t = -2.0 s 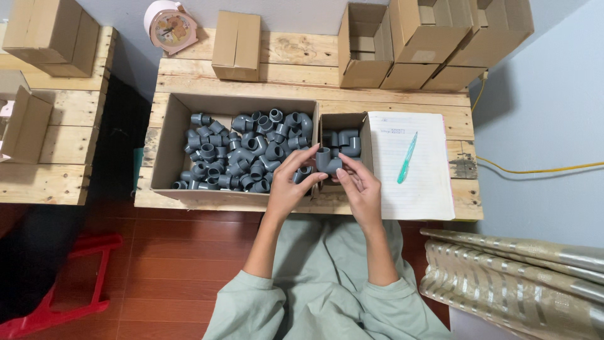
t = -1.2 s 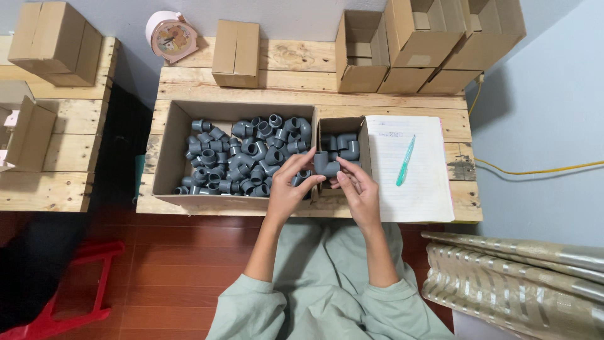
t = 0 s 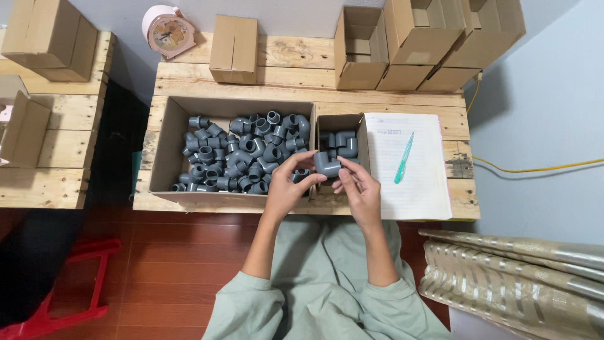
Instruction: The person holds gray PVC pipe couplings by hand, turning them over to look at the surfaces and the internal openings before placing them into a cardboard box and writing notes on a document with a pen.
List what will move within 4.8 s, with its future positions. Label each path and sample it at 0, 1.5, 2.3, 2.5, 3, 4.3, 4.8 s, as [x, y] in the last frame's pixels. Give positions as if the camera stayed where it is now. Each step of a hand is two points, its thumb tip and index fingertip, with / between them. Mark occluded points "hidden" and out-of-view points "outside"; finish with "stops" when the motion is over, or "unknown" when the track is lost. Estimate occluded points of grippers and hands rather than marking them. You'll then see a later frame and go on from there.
right hand: [343, 172]/[339, 158] [343, 171]/[338, 160] [351, 158]/[340, 154] [345, 158]/[334, 150] [348, 163]/[338, 150] [334, 172]/[331, 161] [333, 173]/[334, 156]

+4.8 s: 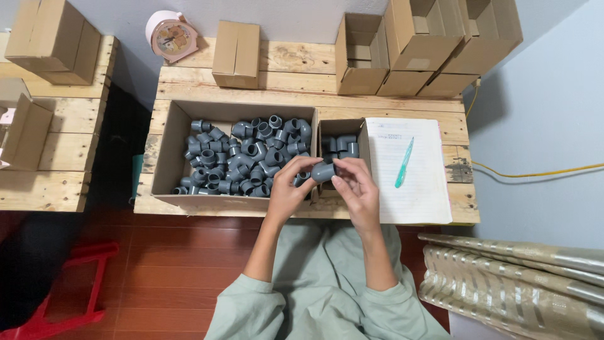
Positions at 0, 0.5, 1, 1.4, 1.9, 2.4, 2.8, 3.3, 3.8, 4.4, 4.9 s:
right hand: [335, 176]/[336, 159] [345, 169]/[339, 155] [335, 179]/[333, 156] [339, 176]/[338, 156] [337, 175]/[338, 156] [343, 168]/[345, 152] [339, 170]/[343, 152] [334, 172]/[343, 154] [345, 169]/[344, 158] [336, 182]/[340, 161] [346, 167]/[340, 155]

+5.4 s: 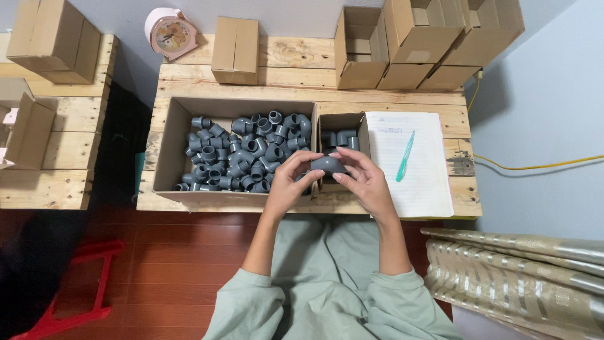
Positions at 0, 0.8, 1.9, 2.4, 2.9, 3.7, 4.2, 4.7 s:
gray PVC elbow fitting: [327, 165] [348, 159] hidden hidden hidden hidden hidden hidden
teal pen: [405, 157] [405, 157] [405, 157] [405, 157] [405, 157] [443, 132] [429, 131] [417, 149]
left hand: [322, 172]/[322, 155] [332, 189]/[329, 152] [331, 191]/[332, 152] [332, 193]/[332, 154] [334, 187]/[335, 158] [373, 225]/[385, 211] [370, 224]/[384, 209] [357, 227]/[368, 214]
right hand: [335, 177]/[340, 149] [352, 164]/[350, 150] [328, 175]/[334, 176] [334, 163]/[330, 160] [413, 146]/[417, 142] [413, 126]/[418, 130] [404, 129]/[408, 133] [412, 141]/[408, 137]

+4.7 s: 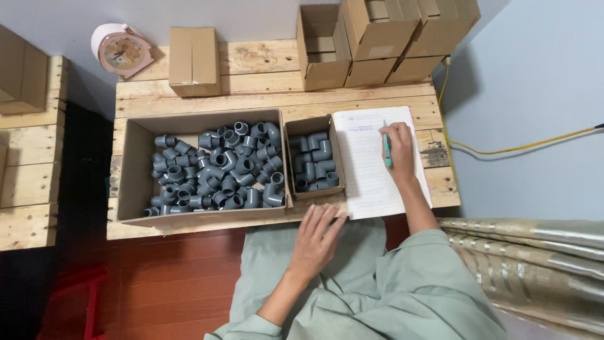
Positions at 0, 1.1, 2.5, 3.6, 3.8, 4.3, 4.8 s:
teal pen: [386, 145] [377, 137] stops
small cardboard box of elbow fittings: [314, 157] [316, 168] [313, 165] [321, 170] [335, 164] [256, 94] [230, 34]
left hand: [337, 230]/[346, 215] [304, 188]/[292, 169] [324, 196]/[316, 177] [327, 201]/[319, 183] [337, 195]/[322, 173] [258, 124]/[257, 119] [242, 76]/[191, 78]
right hand: [385, 135]/[381, 131] [325, 136]/[332, 138] [324, 158]/[336, 135] [329, 159]/[341, 157] [348, 147]/[361, 149] [280, 117]/[280, 95] [249, 47]/[256, 48]

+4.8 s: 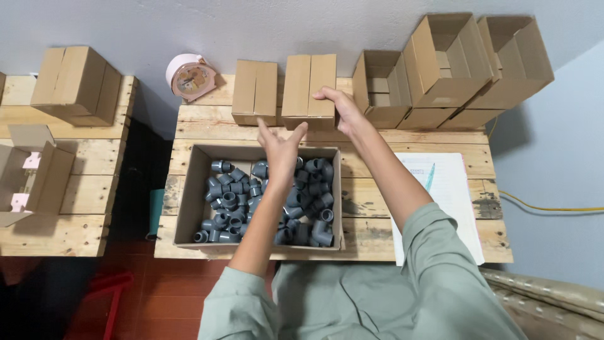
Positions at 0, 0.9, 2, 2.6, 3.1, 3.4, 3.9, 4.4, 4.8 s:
small cardboard box of elbow fittings: [310, 90] [298, 93] [301, 126] stops
empty small open cardboard box: [382, 89] [382, 89] [356, 100] [371, 173] [367, 228] [367, 231] [372, 238] stops
left hand: [312, 127]/[259, 120] [275, 120]/[249, 105] [342, 225]/[326, 189] [364, 295]/[364, 278] [350, 270]/[356, 255] [347, 266]/[353, 256] [345, 262]/[345, 245] [305, 196]/[289, 187] [315, 209]/[305, 194]
right hand: [314, 95]/[318, 94] [302, 103]/[309, 105] [365, 126]/[363, 117] [391, 192]/[375, 184] [371, 264]/[359, 258] [367, 263]/[357, 257] [385, 272]/[382, 261] [374, 280]/[368, 273] [370, 269]/[365, 261]

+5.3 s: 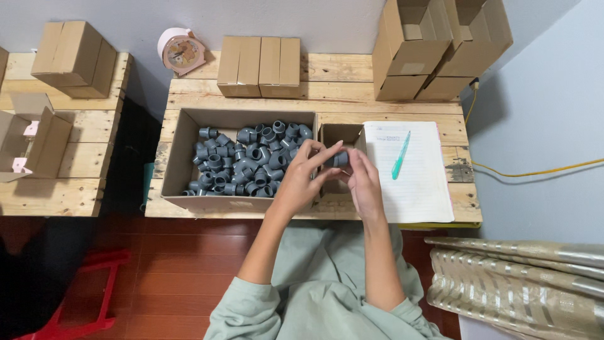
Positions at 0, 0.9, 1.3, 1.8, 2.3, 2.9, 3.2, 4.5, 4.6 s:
gray straight PVC coupling: [340, 159] [339, 166] stops
left hand: [336, 170]/[340, 143] [343, 176]/[339, 155] [342, 175]/[339, 156] [342, 178]/[342, 157] stops
right hand: [355, 153]/[339, 148] [355, 159]/[337, 154] [349, 159]/[334, 152] [354, 160]/[339, 153] [351, 162]/[343, 157] [356, 170]/[353, 159] [357, 170]/[357, 160] [342, 171]/[347, 159] [343, 170]/[347, 159]

